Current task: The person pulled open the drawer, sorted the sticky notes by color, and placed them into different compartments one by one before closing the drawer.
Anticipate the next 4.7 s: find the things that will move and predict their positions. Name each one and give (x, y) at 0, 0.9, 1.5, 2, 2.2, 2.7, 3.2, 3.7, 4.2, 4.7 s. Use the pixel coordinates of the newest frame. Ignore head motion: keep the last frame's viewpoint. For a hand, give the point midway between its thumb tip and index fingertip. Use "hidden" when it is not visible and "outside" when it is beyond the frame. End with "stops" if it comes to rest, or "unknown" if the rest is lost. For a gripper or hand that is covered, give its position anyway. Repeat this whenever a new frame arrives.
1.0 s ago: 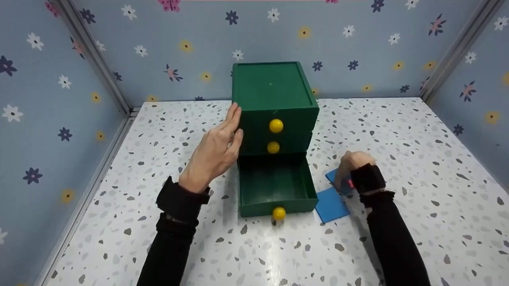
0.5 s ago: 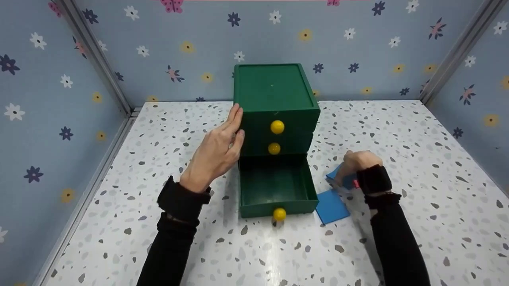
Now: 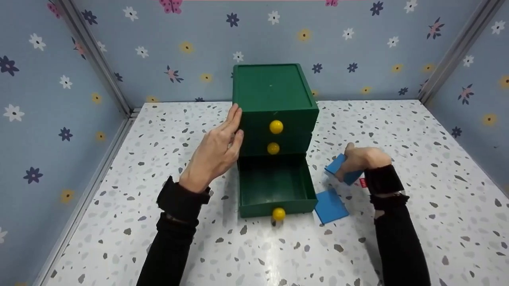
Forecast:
blue sticky note pad: (344, 169) (295, 178) (287, 180) (285, 187) stops
blue sticky note pad: (330, 207) (330, 207) (330, 207) (330, 207) (330, 207) (330, 207) (329, 206) (332, 209) (336, 206) (345, 195)
right hand: (335, 159) (288, 174) (280, 176) (282, 172) (289, 167) (304, 163) (325, 200) (324, 204) (327, 200) (339, 194)

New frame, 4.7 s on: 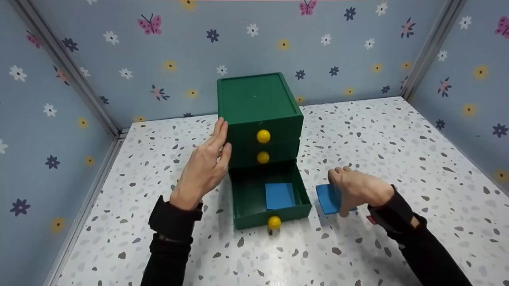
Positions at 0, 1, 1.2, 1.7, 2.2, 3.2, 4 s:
blue sticky note pad: (334, 199) (255, 187) (248, 188) (239, 198) (239, 198) (239, 198) hidden
green drawer with yellow knob: (270, 196) (270, 196) (270, 196) (270, 196) (268, 197) (268, 184) hidden
right hand: (331, 197) (263, 183) (256, 186) (249, 185) (255, 230) (263, 207) unknown

